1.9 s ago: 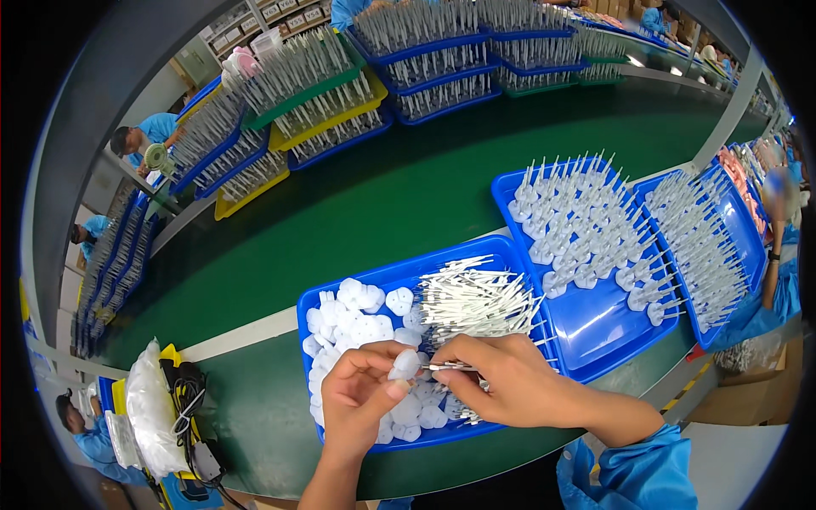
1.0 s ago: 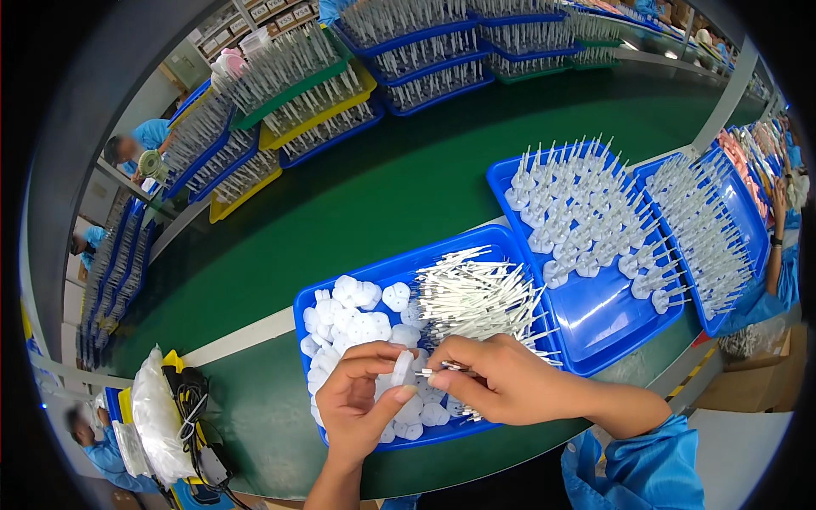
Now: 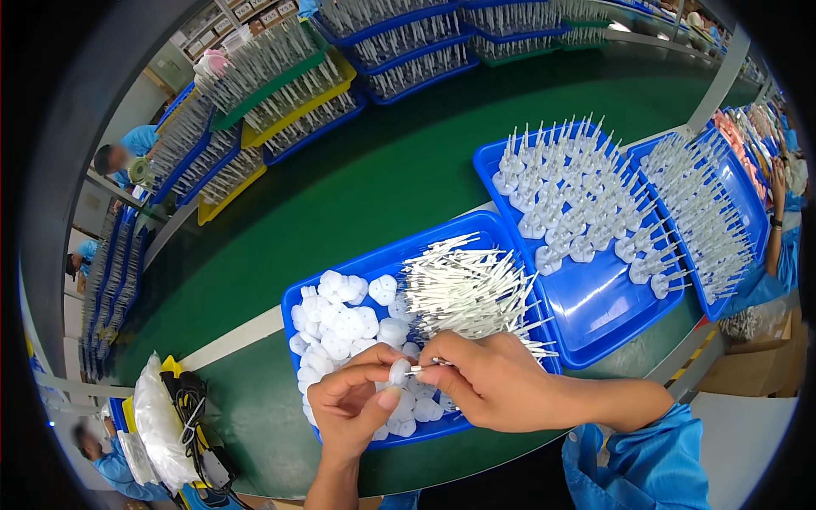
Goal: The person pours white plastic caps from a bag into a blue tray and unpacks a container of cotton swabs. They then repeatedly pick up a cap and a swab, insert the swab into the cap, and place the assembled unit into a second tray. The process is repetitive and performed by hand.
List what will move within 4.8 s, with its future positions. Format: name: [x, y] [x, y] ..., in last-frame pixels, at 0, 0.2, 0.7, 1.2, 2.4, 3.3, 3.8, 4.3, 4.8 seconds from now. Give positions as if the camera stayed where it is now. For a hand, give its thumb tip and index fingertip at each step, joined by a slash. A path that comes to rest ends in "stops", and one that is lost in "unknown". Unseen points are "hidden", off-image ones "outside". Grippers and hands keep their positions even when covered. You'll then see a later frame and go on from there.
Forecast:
white plastic cap: [399, 374] [406, 371] [411, 367] [411, 373] [413, 376] [391, 351] [407, 372] [410, 372] [413, 369]
pair of white swabs: [425, 367] [426, 367] [429, 363] [444, 364] [461, 368] [409, 393] [431, 411] [427, 372] [430, 372]
left hand: [397, 394]/[395, 372] [406, 395]/[401, 370] [414, 393]/[407, 365] [425, 394]/[401, 364] [426, 390]/[412, 381] [378, 362]/[382, 344] [390, 381]/[391, 371] [417, 393]/[402, 376] [417, 392]/[402, 375]
right hand: [427, 375]/[432, 366] [430, 376]/[438, 365] [435, 372]/[438, 362] [432, 376]/[430, 360] [436, 379]/[431, 368] [444, 363]/[438, 356] [435, 384]/[438, 384] [434, 379]/[444, 368] [437, 379]/[441, 365]

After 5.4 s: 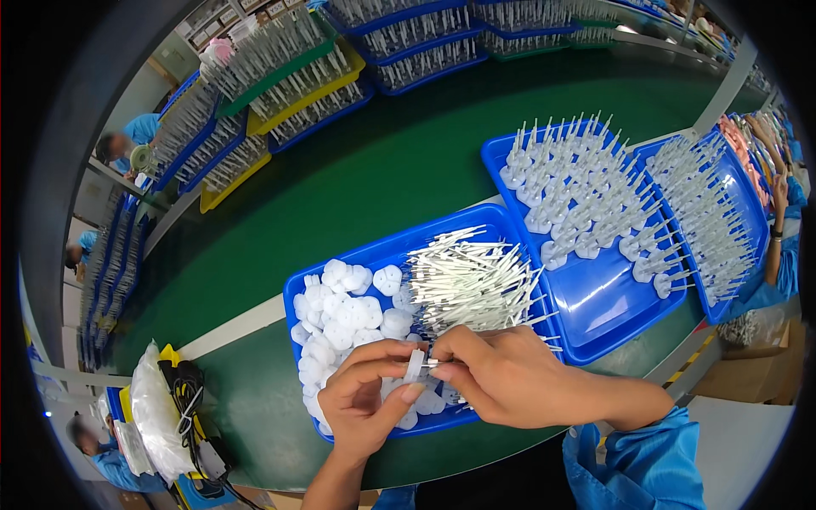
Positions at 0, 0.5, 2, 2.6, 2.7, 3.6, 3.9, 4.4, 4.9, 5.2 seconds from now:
white plastic cap: [414, 366] [417, 371] [419, 368] [355, 337] [359, 333] [401, 359] [401, 363] [413, 368] stops
pair of white swabs: [431, 363] [432, 369] hidden [366, 379] [370, 369] [427, 381] [433, 390] [441, 410] [437, 388] hidden
white swab: hidden hidden hidden hidden hidden [419, 360] [421, 361] [426, 365] [423, 357] [440, 362]
left hand: [419, 391]/[406, 368] [413, 395]/[411, 370] [424, 384]/[419, 369] [350, 345]/[343, 317] [353, 340]/[350, 314] [408, 383]/[392, 362] [405, 387]/[396, 362] [409, 394]/[406, 369] [414, 388]/[405, 362] [421, 390]/[399, 362]
right hand: [443, 370]/[452, 355] [441, 375]/[454, 363] [442, 371]/[437, 360] [481, 248]/[473, 236] [484, 244]/[473, 233] [429, 371]/[436, 361] [431, 370]/[434, 358] [438, 370]/[441, 358] [431, 364]/[434, 354] [435, 370]/[428, 356]

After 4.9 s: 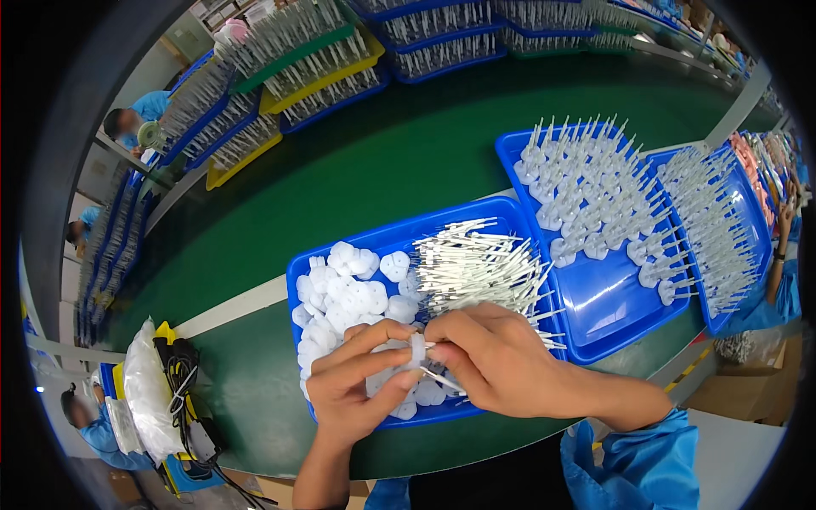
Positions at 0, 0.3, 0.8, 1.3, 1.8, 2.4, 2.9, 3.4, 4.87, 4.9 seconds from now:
white plastic cap: [417, 349] [414, 355] [416, 365] [475, 357] [620, 261] stops
white plastic cap: hidden hidden hidden hidden hidden [349, 302] [398, 320] [404, 330] [424, 352] [423, 352]
white swab: [430, 346] [446, 352] [474, 362] [502, 371] hidden hidden hidden hidden hidden hidden
small bunch of white swabs: hidden hidden hidden hidden hidden hidden [459, 282] [445, 332] [440, 344] [438, 343]
left hand: [417, 377]/[410, 349] [424, 379]/[406, 349] [425, 385]/[417, 362] [408, 381]/[412, 346] [371, 338]/[359, 313] [347, 314]/[348, 302] [384, 328]/[386, 302] [398, 352]/[395, 331] [421, 379]/[418, 349] [421, 378]/[418, 348]
right hand: [437, 353]/[441, 343] [441, 360]/[435, 345] [440, 363]/[433, 353] [496, 378]/[490, 359] [638, 274]/[645, 267] [450, 254]/[441, 243] [458, 297]/[443, 304] [444, 344]/[447, 332] [446, 357]/[452, 342] [445, 355]/[450, 341]

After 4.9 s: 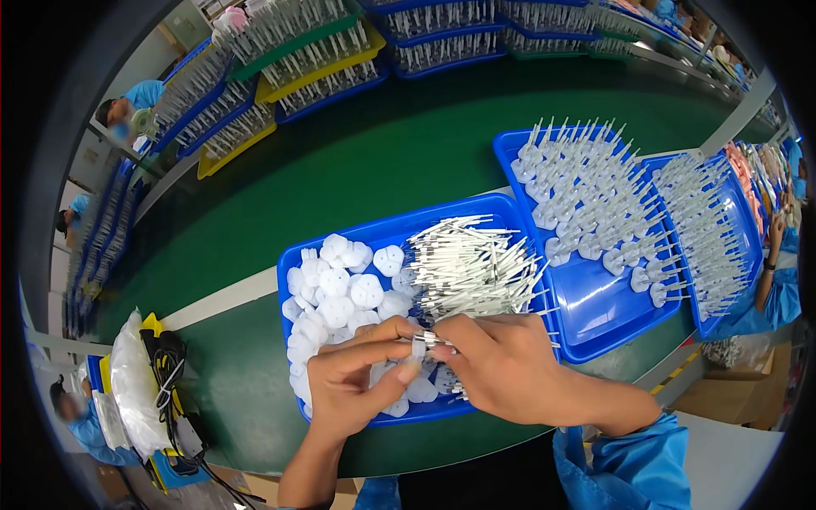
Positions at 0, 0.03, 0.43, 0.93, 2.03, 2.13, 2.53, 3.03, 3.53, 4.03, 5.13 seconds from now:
white plastic cap: [418, 348] [417, 348] [414, 350] [418, 351] [391, 337] [390, 337] [403, 341] [413, 348] [405, 345] [411, 351] [391, 335]
small bunch of white swabs: [435, 340] [433, 339] [455, 336] [461, 354] [429, 357] [428, 354] [438, 344] [430, 346] [434, 344] hidden [423, 367]
left hand: [414, 376]/[412, 345] [415, 374]/[412, 344] [425, 374]/[408, 339] [424, 368]/[424, 353] [371, 348]/[376, 333] [375, 353]/[376, 335] [405, 370]/[397, 341] [409, 378]/[409, 348] [414, 369]/[396, 332] [422, 372]/[410, 347] [382, 353]/[377, 336]
right hand: [441, 353]/[447, 338] [439, 352]/[445, 338] [449, 350]/[445, 327] [448, 358]/[441, 348] [437, 349]/[427, 334] [438, 348]/[428, 333] [435, 352]/[438, 340] [440, 353]/[443, 342] [442, 352]/[439, 330] [437, 355]/[434, 342] [435, 347]/[437, 336]

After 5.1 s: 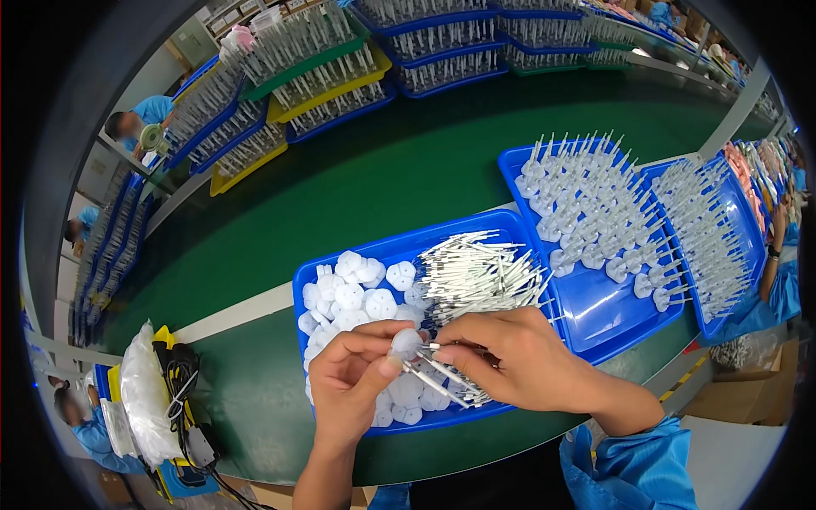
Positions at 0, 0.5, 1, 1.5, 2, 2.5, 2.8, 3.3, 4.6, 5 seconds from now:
white plastic cap: [405, 344] [417, 354] [427, 361] [426, 359] [423, 363] [424, 368] [408, 349] [593, 288] [583, 275] [583, 275]
white plastic cap: hidden hidden hidden hidden hidden hidden hidden hidden [415, 343] [429, 352]
small bunch of white swabs: [436, 374] [446, 371] [452, 397] [445, 376] [444, 376] [442, 376] [440, 375] [613, 289] [591, 259] [591, 259]
left hand: [397, 362]/[392, 345] [418, 381]/[409, 351] [418, 387]/[418, 361] [425, 384]/[415, 354] [431, 377]/[432, 365] [437, 386]/[420, 349] [410, 368]/[398, 318] [404, 365]/[383, 333] [392, 348]/[415, 325] [417, 372]/[419, 349]
right hand: [448, 355]/[449, 344] [444, 363]/[452, 358] [451, 363]/[463, 358] [446, 363]/[445, 352] [449, 367]/[443, 354] [449, 367]/[442, 355] [466, 364]/[450, 344] [595, 299]/[598, 294] [601, 318]/[603, 311] [467, 363]/[464, 353]

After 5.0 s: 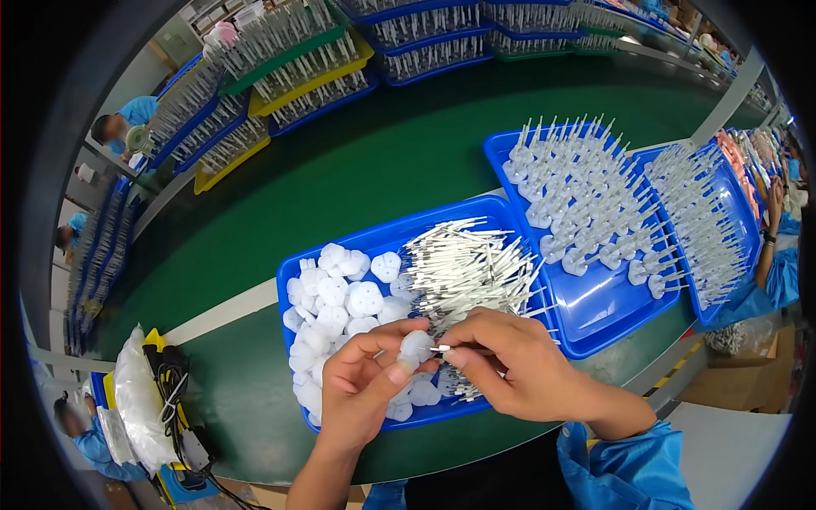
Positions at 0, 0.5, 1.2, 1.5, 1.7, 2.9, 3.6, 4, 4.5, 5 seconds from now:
white plastic cap: [416, 347] [419, 355] [430, 368] [430, 361] [427, 362] [402, 338] [412, 352] [420, 358] stops
white swab: [442, 349] [439, 356] [444, 365] [445, 357] [441, 362] [420, 384] [457, 379] [436, 368] [440, 369] hidden
white swab: hidden hidden hidden hidden hidden [510, 299] [441, 349] [443, 356] stops
left hand: [403, 367]/[405, 343] [424, 382]/[416, 352] [426, 395]/[424, 365] [430, 390]/[422, 357] [436, 386]/[422, 357] [386, 347]/[391, 324] [398, 369]/[399, 352] [425, 385]/[415, 360] [419, 389]/[418, 365] [424, 384]/[420, 357]
right hand: [455, 357]/[451, 346] [449, 367]/[456, 355] [455, 372]/[457, 362] [452, 365]/[453, 356] [455, 366]/[450, 352] [518, 318]/[518, 295] [456, 356]/[445, 338] [449, 372]/[458, 353] [453, 368]/[464, 359] [449, 367]/[453, 352]

